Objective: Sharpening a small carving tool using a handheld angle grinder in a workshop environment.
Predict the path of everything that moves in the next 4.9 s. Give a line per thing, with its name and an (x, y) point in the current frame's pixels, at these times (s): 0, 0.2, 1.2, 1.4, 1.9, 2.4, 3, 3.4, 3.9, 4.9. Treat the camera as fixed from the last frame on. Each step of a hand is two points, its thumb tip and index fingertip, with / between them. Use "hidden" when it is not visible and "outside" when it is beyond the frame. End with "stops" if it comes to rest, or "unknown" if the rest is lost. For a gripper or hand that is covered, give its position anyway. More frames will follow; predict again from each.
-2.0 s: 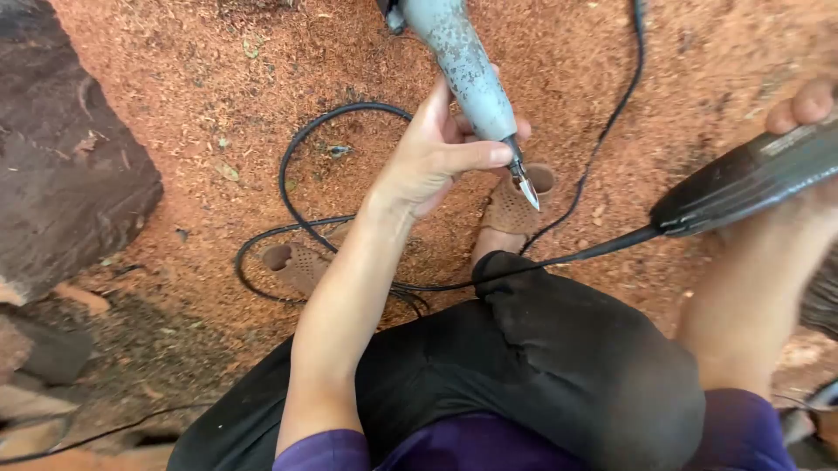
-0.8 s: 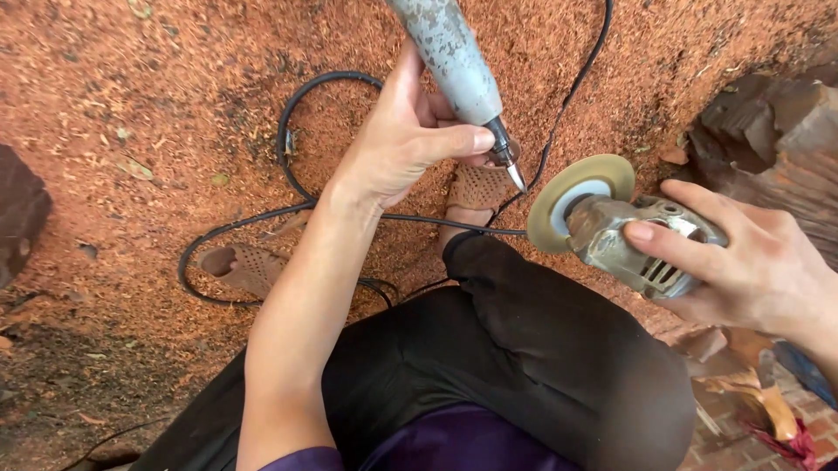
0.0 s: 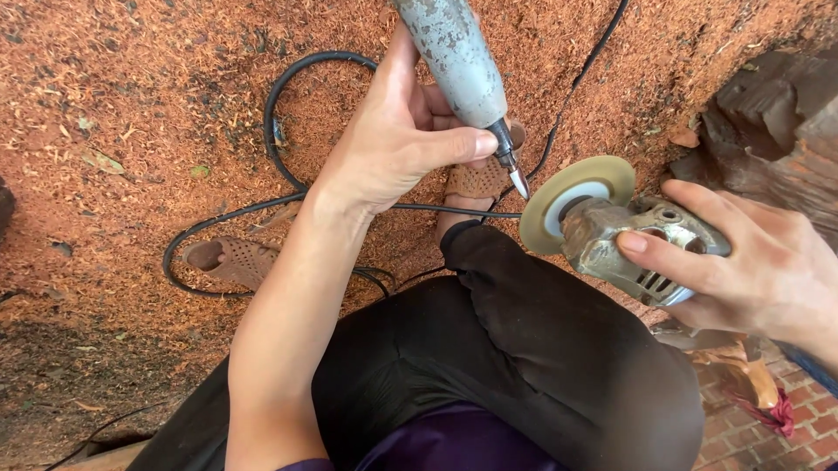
gray-blue die grinder with carving bit: (460, 59) (460, 60) (463, 71) (464, 72) (457, 74) stops
angle grinder with yellowish disc: (626, 242) (627, 239) (631, 250) (627, 246) (619, 231) (639, 205) (611, 248) (606, 242) (629, 211) (605, 241)
left hand: (488, 149)/(458, 9) (487, 151)/(456, 9) (489, 156)/(462, 13) (489, 157)/(460, 12) (483, 158)/(449, 11) (480, 164)/(443, 12) (475, 156)/(448, 16) stops
right hand: (678, 289)/(632, 240) (665, 280)/(630, 234) (692, 318)/(634, 256) (676, 303)/(629, 246) (648, 282)/(625, 217) (671, 258)/(672, 172) (664, 288)/(607, 259) (664, 287)/(599, 250) (652, 251)/(645, 189) (656, 284)/(603, 245)

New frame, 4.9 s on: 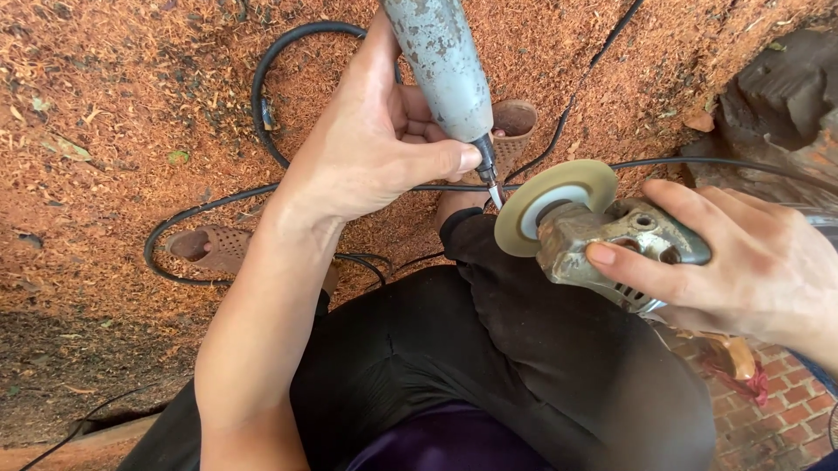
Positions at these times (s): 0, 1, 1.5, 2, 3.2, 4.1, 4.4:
angle grinder with yellowish disc: (606, 243) (612, 243) (611, 244) (605, 236) (604, 237) (589, 226) (609, 208)
left hand: (467, 159)/outside (462, 157)/(436, 3) (466, 156)/(437, 5) (465, 157)/(435, 8) (463, 150)/(435, 20) stops
right hand: (658, 288)/(603, 250) (650, 270)/(610, 258) (654, 261)/(606, 260) (657, 272)/(600, 247) (648, 263)/(602, 247) (654, 277)/(588, 220) (638, 237)/(620, 196)

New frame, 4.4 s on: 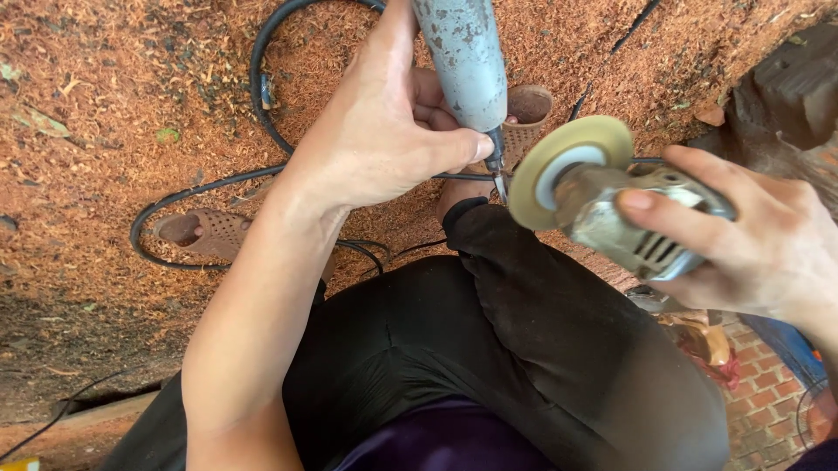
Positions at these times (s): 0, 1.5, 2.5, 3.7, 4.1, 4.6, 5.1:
gray-blue die grinder with carving bit: (467, 58) (468, 61) (473, 58) (447, 2) outside (426, 1) (437, 13)
angle grinder with yellowish disc: (621, 211) (597, 224) (596, 237) (816, 182) (790, 204) (674, 215) (613, 233)
left hand: (477, 146)/outside (477, 146)/(461, 8) (480, 142)/(467, 4) (470, 150)/outside (488, 151)/outside (468, 153)/outside (465, 149)/outside
right hand: (647, 242)/(634, 199) (658, 281)/(597, 223) (639, 277)/(597, 245) (811, 233)/(834, 109) (721, 253)/outside (651, 265)/(727, 200) (634, 260)/(624, 237)

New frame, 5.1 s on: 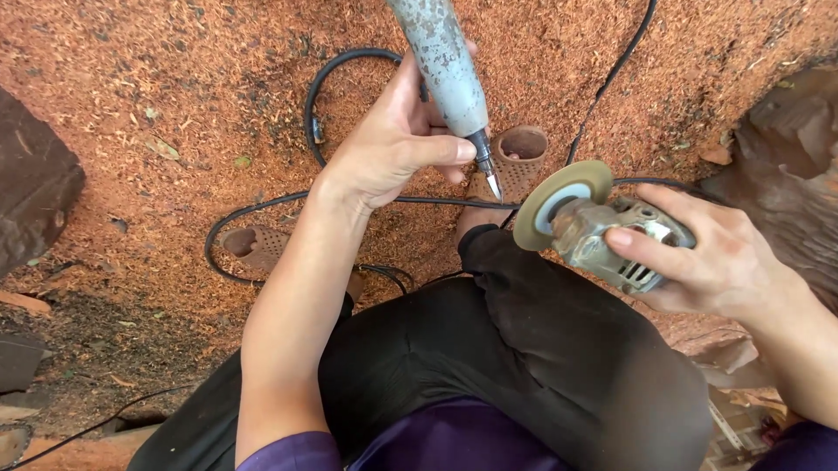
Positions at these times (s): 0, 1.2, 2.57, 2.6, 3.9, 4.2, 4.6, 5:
gray-blue die grinder with carving bit: (445, 59) (452, 68) (453, 77) stops
angle grinder with yellowish disc: (606, 235) (592, 232) (589, 235) (588, 235) (581, 214) (613, 208) (589, 237) (582, 235)
right hand: (631, 263)/(613, 234) (630, 269)/(593, 230) (622, 267)/(592, 237) (622, 268)/(592, 237) (624, 264)/(586, 197) (640, 248)/(630, 186) (623, 278)/(591, 239) (623, 281)/(583, 237)

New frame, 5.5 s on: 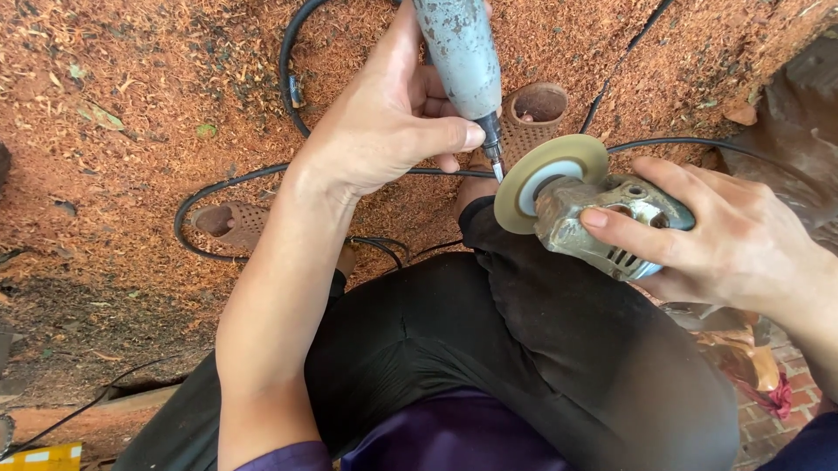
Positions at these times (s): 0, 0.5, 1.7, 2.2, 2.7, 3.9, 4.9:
angle grinder with yellowish disc: (594, 216) (590, 210) (605, 226) (596, 224) (591, 217) (631, 208) (586, 214)
left hand: (473, 135)/outside (473, 135)/outside (468, 137)/outside (472, 139)/(469, 6) (471, 137)/(467, 5) (466, 133)/(465, 13) (468, 132)/(465, 15)
right hand: (644, 273)/(596, 221) (647, 278)/(592, 214) (637, 271)/(609, 229) (632, 269)/(596, 229) (643, 276)/(589, 222) (655, 235)/(648, 198) (633, 266)/(583, 215)

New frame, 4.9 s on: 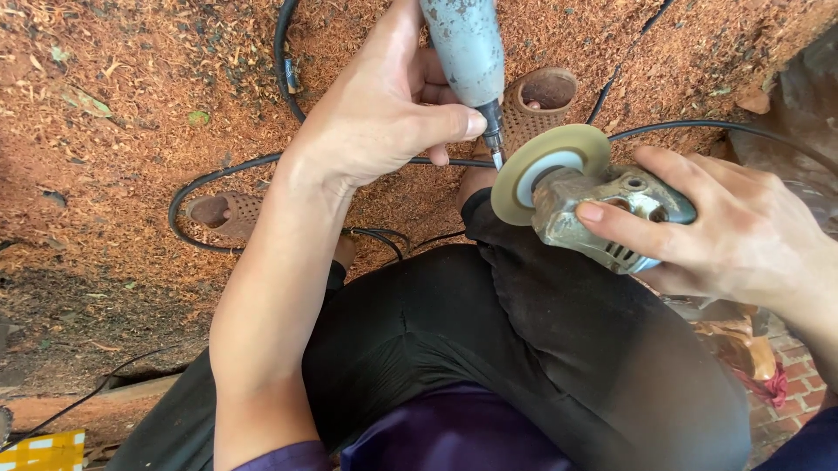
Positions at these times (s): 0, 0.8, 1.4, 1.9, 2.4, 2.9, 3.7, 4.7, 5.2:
angle grinder with yellowish disc: (594, 209) (588, 197) (622, 208) (597, 212) (592, 201) (626, 181) (661, 193) (615, 224) (603, 223)
right hand: (642, 264)/(591, 210) (647, 275)/(583, 194) (669, 247)/(632, 201) (642, 273)/(595, 214) (642, 268)/(586, 202) (654, 234)/(638, 165) (677, 235)/(703, 173) (659, 253)/(621, 231) (648, 248)/(600, 231)

